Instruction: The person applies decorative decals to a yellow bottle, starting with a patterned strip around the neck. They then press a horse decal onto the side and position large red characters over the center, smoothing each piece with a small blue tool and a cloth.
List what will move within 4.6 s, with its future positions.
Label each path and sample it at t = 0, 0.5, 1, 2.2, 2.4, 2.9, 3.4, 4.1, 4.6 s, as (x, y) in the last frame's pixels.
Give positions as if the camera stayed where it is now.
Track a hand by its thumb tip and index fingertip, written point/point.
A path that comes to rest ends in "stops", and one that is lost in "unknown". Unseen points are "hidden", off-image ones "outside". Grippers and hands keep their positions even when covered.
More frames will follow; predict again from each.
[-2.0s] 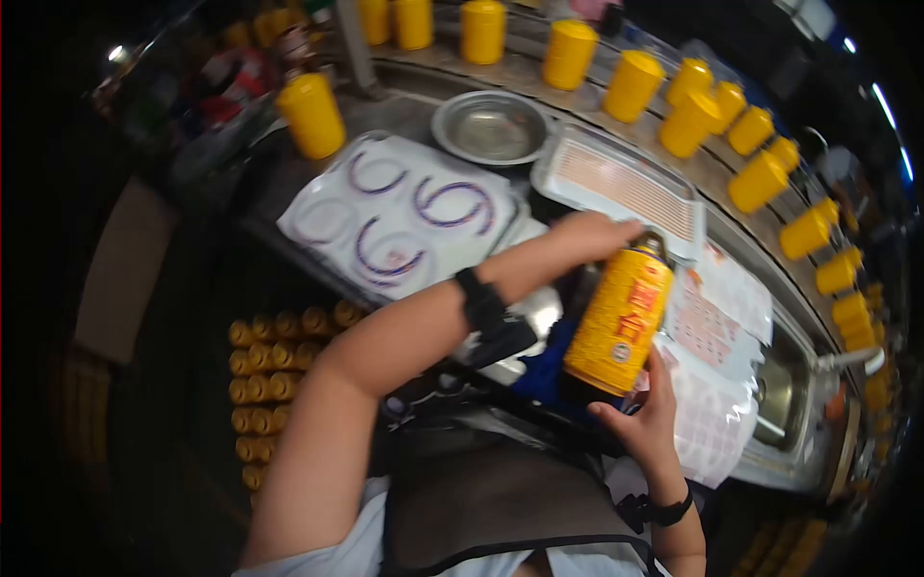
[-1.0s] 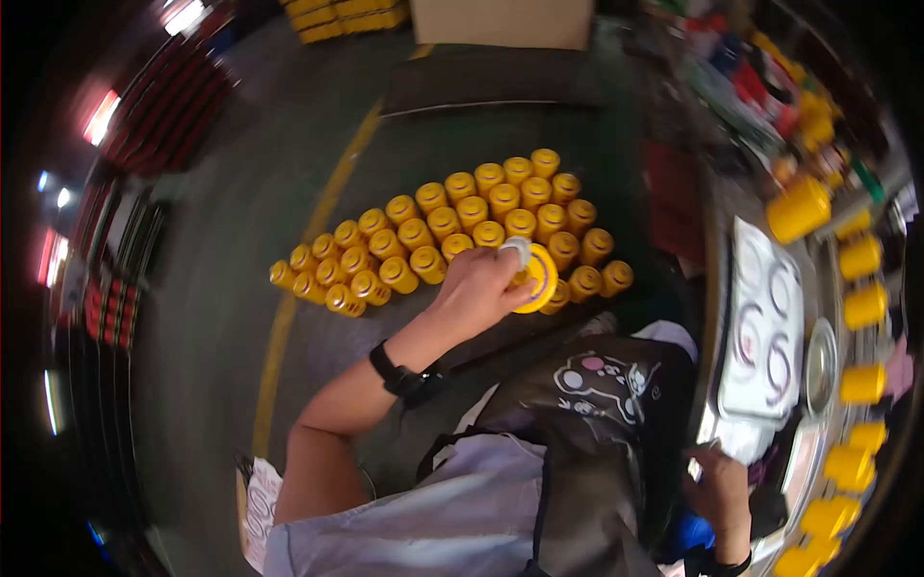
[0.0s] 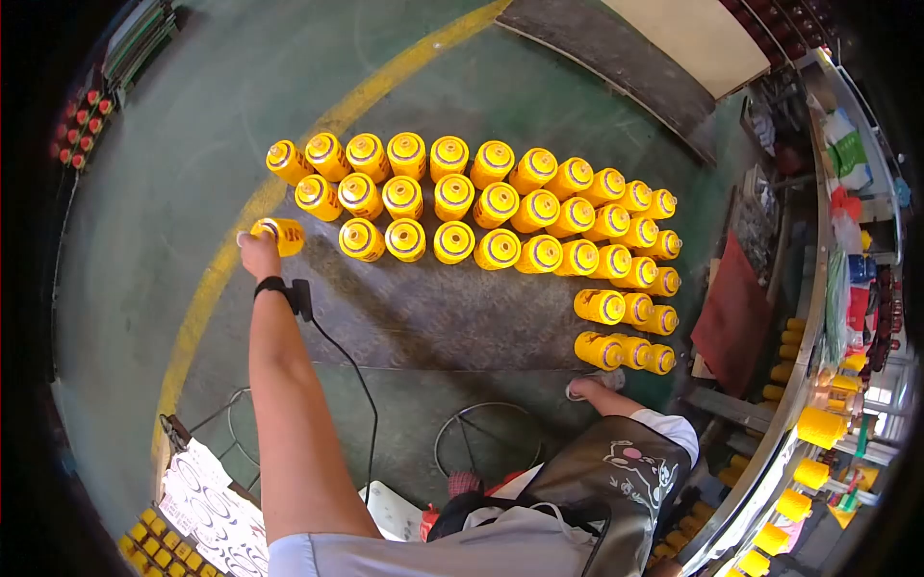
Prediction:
yellow bottle with red characters: (279, 237) (279, 210) (278, 204) hidden hidden hidden hidden hidden hidden
yellow embossed bottle: (822, 427) (822, 427) (822, 427) (822, 427) (822, 431) (825, 431) outside outside outside
left hand: (264, 230)/(253, 238) (266, 208)/(256, 214) (265, 203)/(260, 206) (813, 469)/(824, 452) (840, 446)/(847, 418) (848, 439)/(848, 429) outside outside (732, 568)/(754, 553)
right hand: (642, 536)/(645, 532) (571, 389)/(574, 387) (568, 388)/(572, 385) outside outside outside outside outside outside

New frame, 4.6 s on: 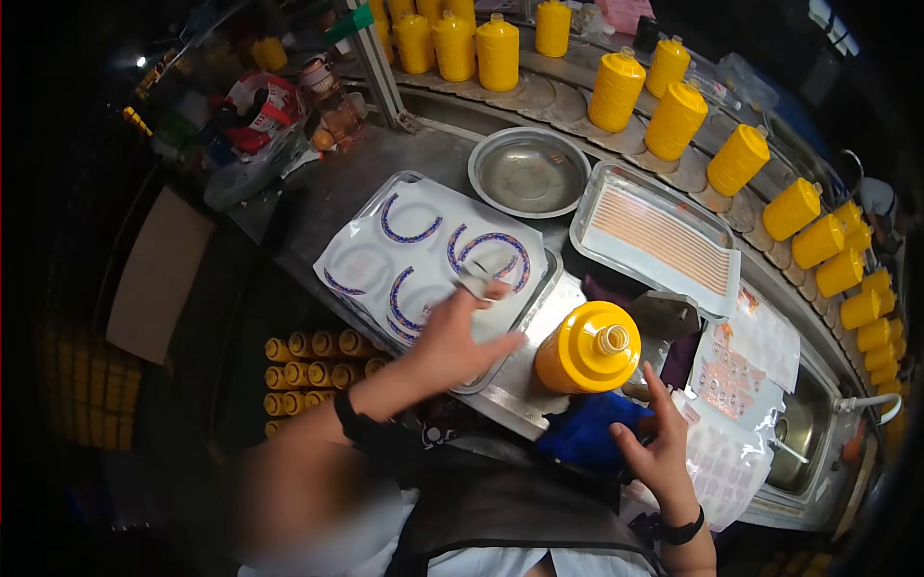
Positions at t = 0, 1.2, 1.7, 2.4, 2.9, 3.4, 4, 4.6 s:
blue patterned decal strip: (461, 270) (461, 270) (461, 270) (453, 259) (661, 359) (603, 362) (565, 336) (548, 317)
left hand: (513, 340)/(499, 272) (428, 254)/(438, 216) (433, 248)/(437, 209) (442, 243)/(419, 187) (659, 362)/(651, 258) (571, 340)/(551, 246) (535, 318)/(509, 254) (507, 287)/(480, 219)
right hand: (616, 431)/(647, 366) (666, 445)/(695, 401) (663, 443)/(694, 401) (663, 435)/(675, 395) (607, 441)/(618, 365) (623, 373)/(621, 351) (588, 342)/(598, 323) (563, 316)/(579, 310)

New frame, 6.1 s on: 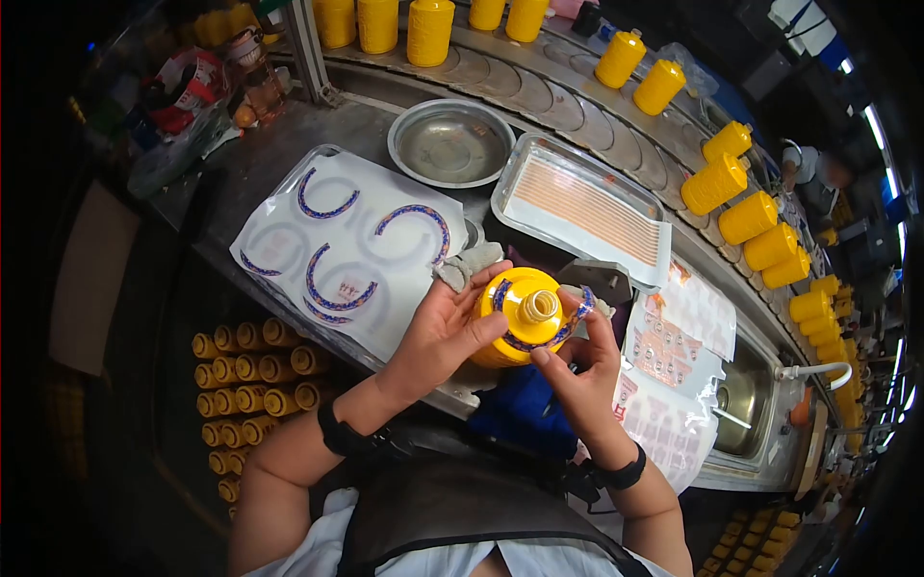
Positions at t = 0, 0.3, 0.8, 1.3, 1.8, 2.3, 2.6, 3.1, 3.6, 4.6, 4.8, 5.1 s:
yellow embossed bottle: (520, 316) (514, 314) (513, 313) (511, 315) (515, 317) (512, 316) (508, 316) (508, 312) (511, 311) (500, 310) (493, 304) (496, 295)
blue patterned decal strip: (536, 346) (527, 343) (523, 337) (519, 333) (514, 332) (510, 326) (510, 327) (507, 323) (505, 324) (501, 332) (509, 330) (514, 327)
right hand: (532, 353)/(564, 295) (529, 344)/(555, 287) (526, 335)/(552, 280) (518, 335)/(549, 279) (514, 335)/(548, 279) (512, 329)/(546, 276) (513, 332)/(546, 276) (510, 328)/(545, 273) (508, 328)/(546, 273) (502, 334)/(534, 282) (504, 330)/(533, 277) (550, 316)/(537, 284)

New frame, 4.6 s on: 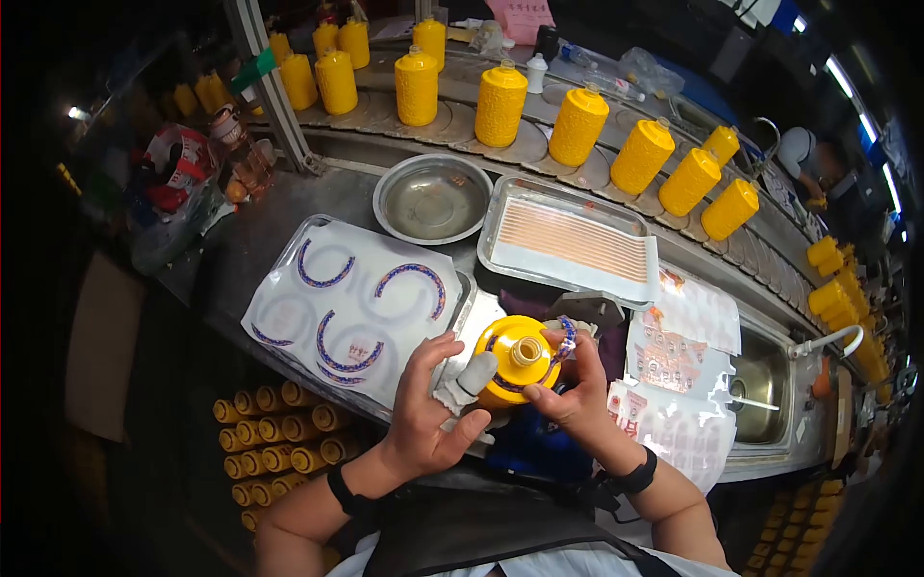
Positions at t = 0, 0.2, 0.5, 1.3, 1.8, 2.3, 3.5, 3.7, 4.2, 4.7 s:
blue patterned decal strip: (520, 388) (527, 386) (531, 383) (524, 392) (533, 387) (521, 394) (526, 384) (537, 376) stops
left hand: (488, 417)/(478, 374) (492, 436)/(487, 391) (538, 425)/(537, 399) (505, 414)/(523, 320) (513, 398)/(505, 329) (510, 401)/(499, 332) (510, 411)/(517, 314) (516, 388)/(507, 316) stops
right hand: (521, 391)/(544, 336) (522, 387)/(542, 332) (563, 366)/(547, 337) (544, 412)/(554, 354) (534, 394)/(550, 348) (532, 380)/(543, 346) (551, 386)/(560, 362) (551, 362)/(554, 346) (535, 385)/(551, 347) (531, 383)/(551, 345)

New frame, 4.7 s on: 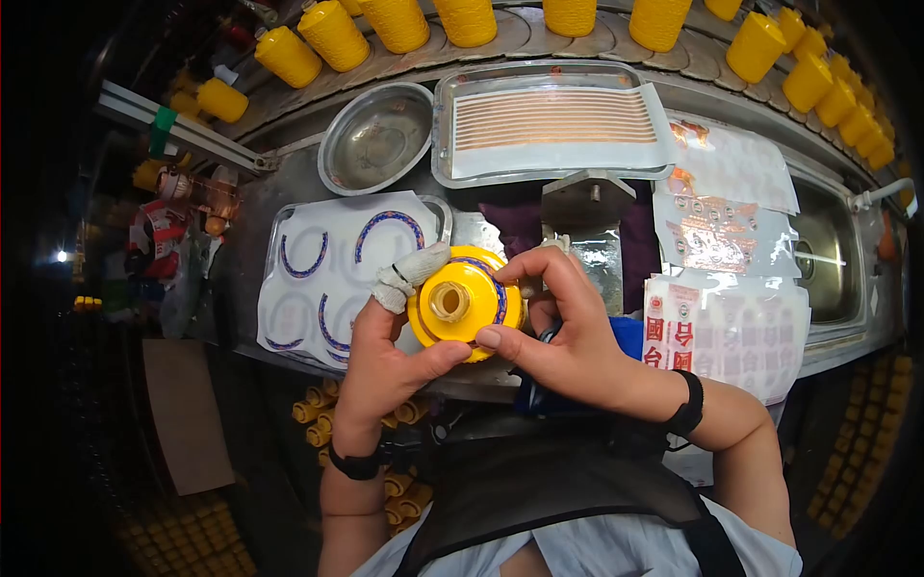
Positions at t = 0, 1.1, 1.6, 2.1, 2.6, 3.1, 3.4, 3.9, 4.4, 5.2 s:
yellow embossed bottle: (463, 303) (461, 299) (458, 300) (457, 304) (455, 305) (433, 330) (454, 323) (449, 327) (456, 336) (444, 361)
blue patterned decal strip: (500, 316) (494, 310) (494, 310) (488, 323) (471, 338) (455, 347) (464, 323) (450, 335) (433, 350) (444, 344)
left hand: (468, 350)/(438, 255) (460, 342)/(435, 251) (457, 341)/(434, 252) (459, 343)/(432, 256) (457, 343)/(434, 259) (460, 374)/(424, 264) (487, 345)/(418, 266) (466, 342)/(407, 300) (492, 342)/(419, 291) (467, 394)/(415, 287)
right hand: (486, 339)/(507, 278) (500, 322)/(503, 277) (492, 329)/(500, 277) (497, 324)/(502, 282) (517, 381)/(470, 358) (515, 330)/(479, 283) (543, 361)/(506, 330) (425, 403)/(378, 372) (474, 430)/(445, 393) (450, 309)/(429, 281)

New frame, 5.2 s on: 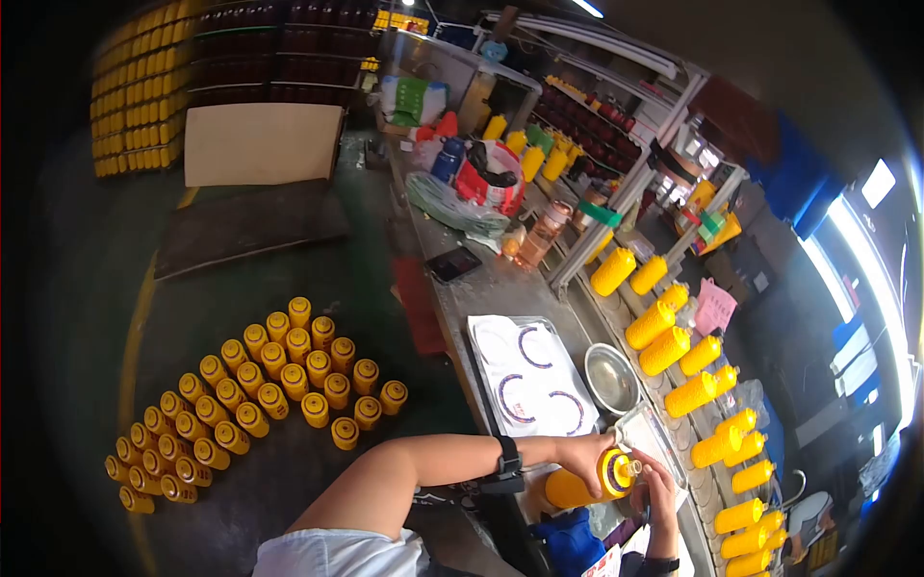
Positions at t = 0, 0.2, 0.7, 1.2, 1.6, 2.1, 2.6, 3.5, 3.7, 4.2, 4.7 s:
yellow embossed bottle: (592, 479) (592, 479) (593, 477) (611, 476) (607, 475) (607, 472) (611, 474) (610, 463) (607, 463) (596, 465) (623, 453)
blue patterned decal strip: (606, 475) (604, 476) (613, 481) (609, 475) (605, 482) (602, 471) (606, 473) (602, 468) (598, 468) (597, 468) (629, 444)
left hand: (597, 496)/(619, 451) (593, 495)/(617, 451) (588, 492)/(614, 458) (603, 494)/(628, 459) (597, 497)/(617, 456) (593, 500)/(610, 455) (602, 492)/(619, 454) (593, 487)/(618, 446) (585, 485)/(609, 442) (583, 491)/(606, 455) (619, 475)/(628, 437)
right hand: (647, 468)/(634, 456) (645, 459)/(627, 453) (629, 466)/(613, 466) (605, 519)/(616, 489) (599, 497)/(640, 471) (591, 503)/(626, 482) (589, 502)/(613, 478) (606, 486)/(633, 448) (605, 483)/(626, 443) (597, 496)/(622, 471) (612, 512)/(629, 495)

